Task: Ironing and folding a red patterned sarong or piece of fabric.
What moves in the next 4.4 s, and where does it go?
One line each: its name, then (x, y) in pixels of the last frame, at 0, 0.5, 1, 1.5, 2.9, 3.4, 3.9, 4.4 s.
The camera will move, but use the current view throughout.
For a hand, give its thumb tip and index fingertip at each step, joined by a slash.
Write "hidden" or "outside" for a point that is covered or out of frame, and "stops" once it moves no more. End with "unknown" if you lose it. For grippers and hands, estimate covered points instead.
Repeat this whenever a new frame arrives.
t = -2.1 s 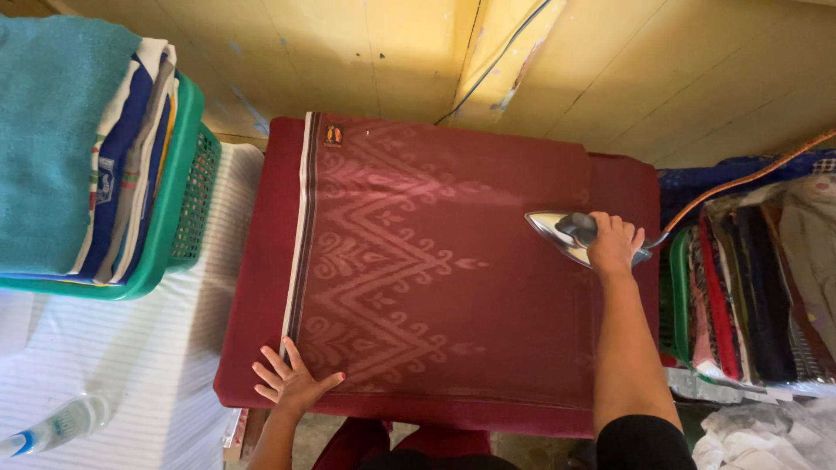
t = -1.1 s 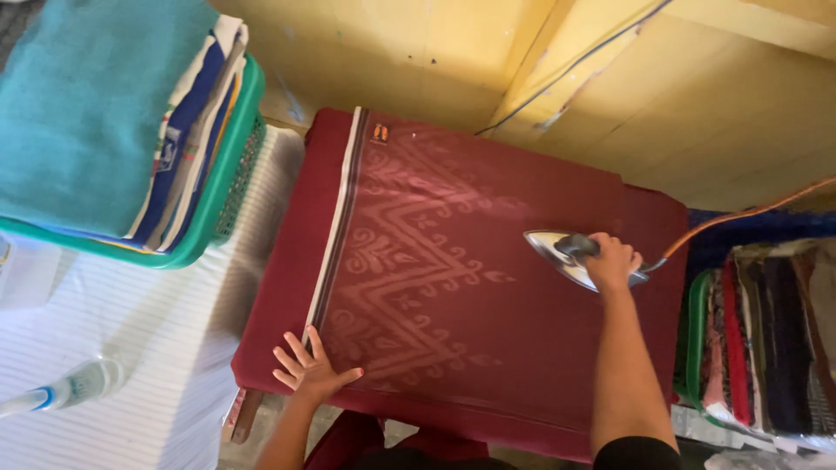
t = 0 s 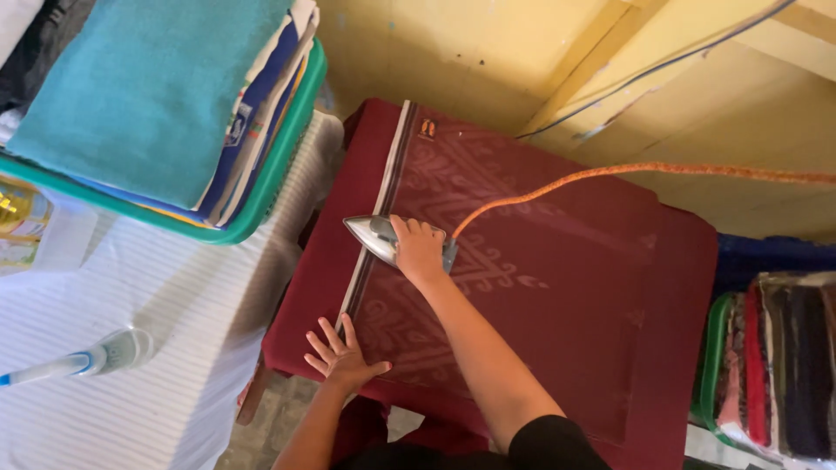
electric iron with orange cord: (395, 240) (450, 246) (515, 263) (573, 281) (639, 312) (636, 312) (563, 286) (425, 258)
right hand: (398, 245)/(394, 215) (456, 251)/(457, 218) (522, 269)/(529, 238) (586, 286)/(593, 259) (654, 320)/(663, 297) (641, 309)/(655, 299) (571, 287)/(576, 270) (432, 264)/(427, 242)

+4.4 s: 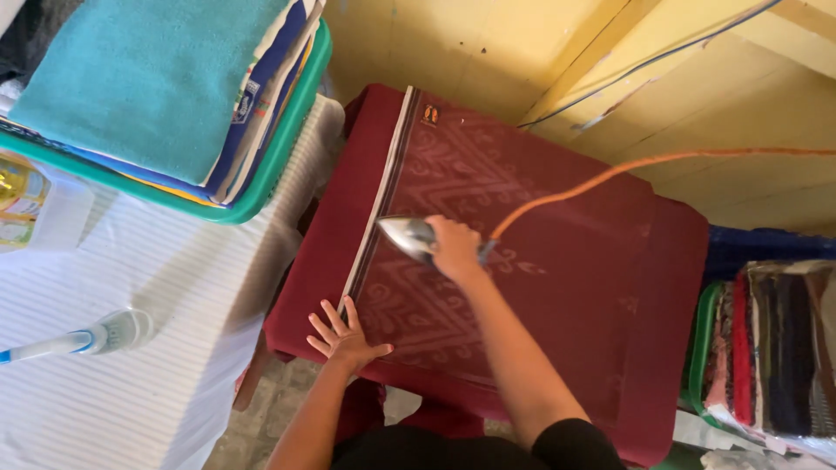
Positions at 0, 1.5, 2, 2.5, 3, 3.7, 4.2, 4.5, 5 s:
electric iron with orange cord: (426, 239) (587, 303) (623, 322) (632, 317) (624, 311) (510, 285) (393, 276) (394, 296) (520, 309)
left hand: (393, 351)/(344, 297) (392, 350)/(342, 297) (391, 351)/(341, 299) (389, 353)/(339, 301) (386, 354)/(335, 301) (349, 332)/(333, 325) (345, 330)/(333, 323) (345, 331)/(335, 335) (340, 329)/(328, 325)
right hand: (433, 244)/(427, 223) (586, 303)/(622, 290) (625, 324)/(666, 314) (631, 310)/(674, 304) (637, 316)/(657, 293) (519, 286)/(520, 268) (389, 287)/(393, 261) (389, 307)/(400, 281) (527, 320)/(539, 304)

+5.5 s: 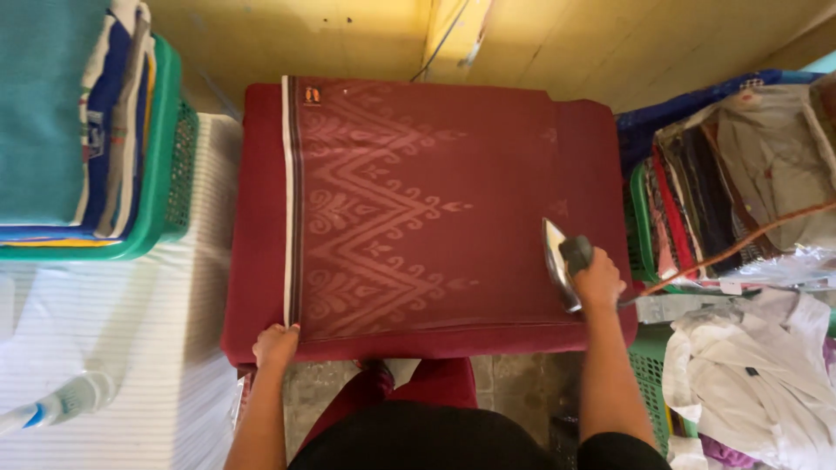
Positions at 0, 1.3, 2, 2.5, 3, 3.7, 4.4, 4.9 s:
electric iron with orange cord: (570, 262) (294, 287) (363, 300) (493, 285) (561, 289) (361, 291) (293, 220) (345, 185)
left hand: (297, 325)/(288, 333) (263, 341)/(253, 338) (313, 320)/(293, 296) (331, 318)/(308, 293) (327, 322)/(309, 296) (269, 331)/(256, 326) (291, 336)/(283, 335) (292, 329)/(271, 329)
right hand: (578, 266)/(592, 254) (311, 289)/(293, 275) (379, 306)/(364, 292) (512, 292)/(499, 276) (578, 291)/(574, 279) (373, 301)/(359, 278) (303, 225)/(292, 188) (359, 190)/(353, 154)

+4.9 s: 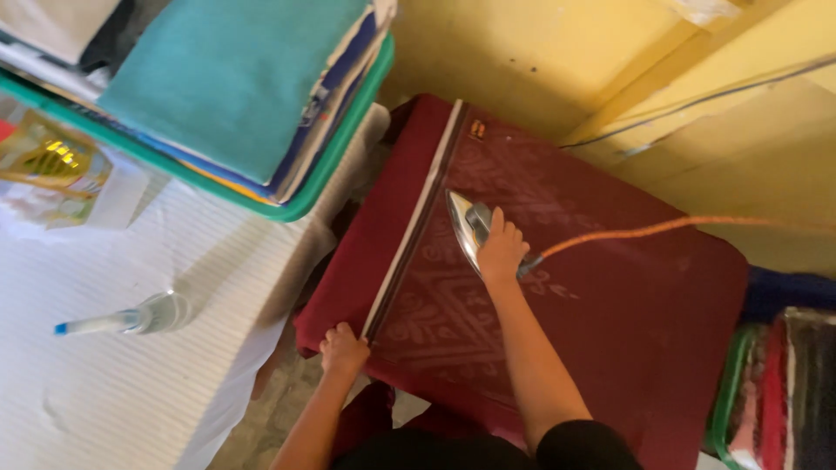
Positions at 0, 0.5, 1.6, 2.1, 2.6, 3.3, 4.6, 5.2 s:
electric iron with orange cord: (478, 232) (580, 278) (663, 328) (520, 267) (452, 305) (667, 382) (415, 323) (511, 368)
left hand: (366, 341)/(345, 331) (370, 331)/(365, 315) (376, 327)/(362, 332) (380, 331)/(368, 333) (376, 328)/(365, 330) (371, 330)/(359, 329) (355, 335)/(346, 330) (420, 345)/(421, 314)
right hand: (489, 243)/(500, 208) (579, 279)/(612, 265) (683, 335)/(691, 316) (518, 267)/(525, 250) (455, 315)/(460, 291) (672, 379)/(699, 384) (410, 336)/(406, 313) (523, 386)/(518, 362)

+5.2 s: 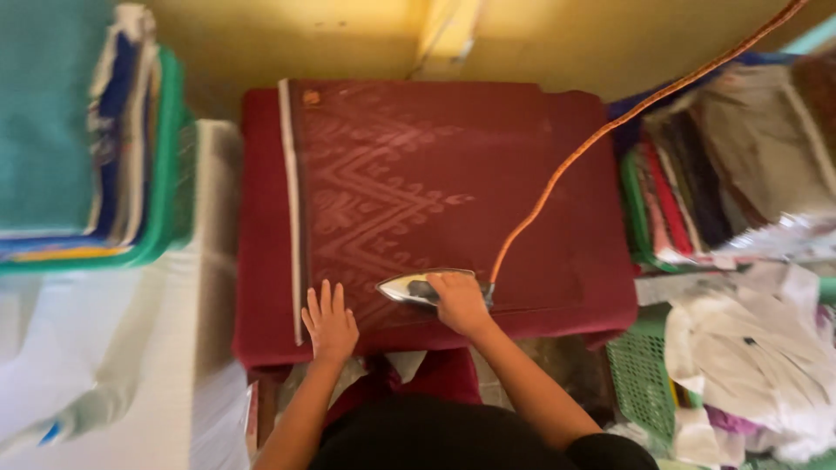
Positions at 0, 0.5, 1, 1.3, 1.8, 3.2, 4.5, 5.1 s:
electric iron with orange cord: (426, 287) (553, 285) (579, 269) (570, 229) (565, 182) (596, 299) (605, 171) (611, 171)
red patterned sarong: (428, 200) (428, 200) (428, 200) (428, 200) (428, 200) (428, 200) (428, 200) (445, 208)
left hand: (349, 311)/(337, 284) (413, 315)/(406, 285) (415, 315)/(408, 283) (414, 317)/(407, 286) (413, 318)/(407, 288) (374, 307)/(374, 284) (341, 315)/(297, 304) (328, 312)/(316, 312)
right hand: (442, 297)/(428, 279) (568, 297)/(572, 275) (593, 276)/(606, 259) (580, 231)/(594, 218) (565, 178)/(587, 169) (606, 306)/(624, 291) (602, 186)/(616, 157) (578, 283)/(581, 282)

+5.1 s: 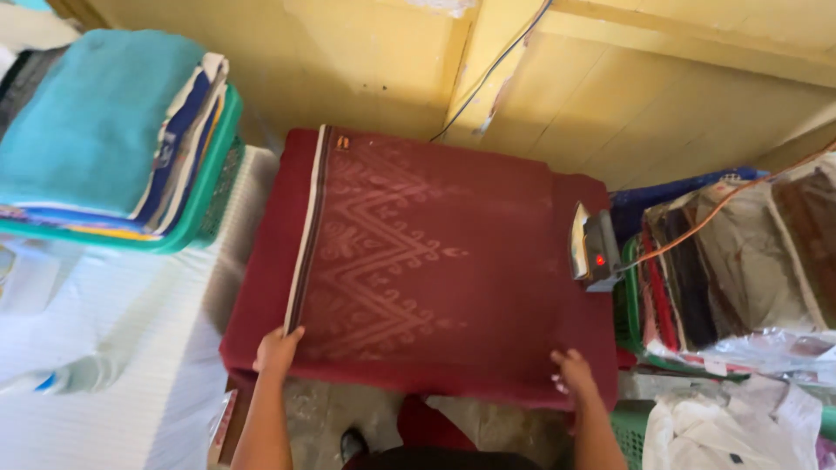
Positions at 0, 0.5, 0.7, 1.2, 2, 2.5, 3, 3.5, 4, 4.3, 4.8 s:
electric iron with orange cord: (594, 247) (594, 247) (594, 247) (594, 247) (594, 247) (594, 247) (580, 234) (565, 263) (509, 377) (529, 301) (535, 258)
red patterned sarong: (430, 253) (423, 288) (419, 318) (408, 345) (419, 308) (416, 258) (416, 258) (416, 258) (411, 258) (413, 258) (431, 262)
left hand: (303, 328)/(293, 327) (245, 358)/(250, 349) (223, 415)/(229, 404) outside outside (291, 368)/(286, 348) (294, 356)/(271, 337) (279, 332)/(256, 326) (292, 286)/(274, 286) (302, 267)/(285, 267) (323, 203)/(324, 208)
right hand: (553, 352)/(557, 352) (616, 391)/(622, 384) (590, 442)/(592, 437) outside outside (538, 381)/(539, 369) (588, 253)/(590, 243) (574, 264)/(586, 256) (525, 388)/(521, 375) (544, 308)/(552, 299) (549, 258)/(558, 254)

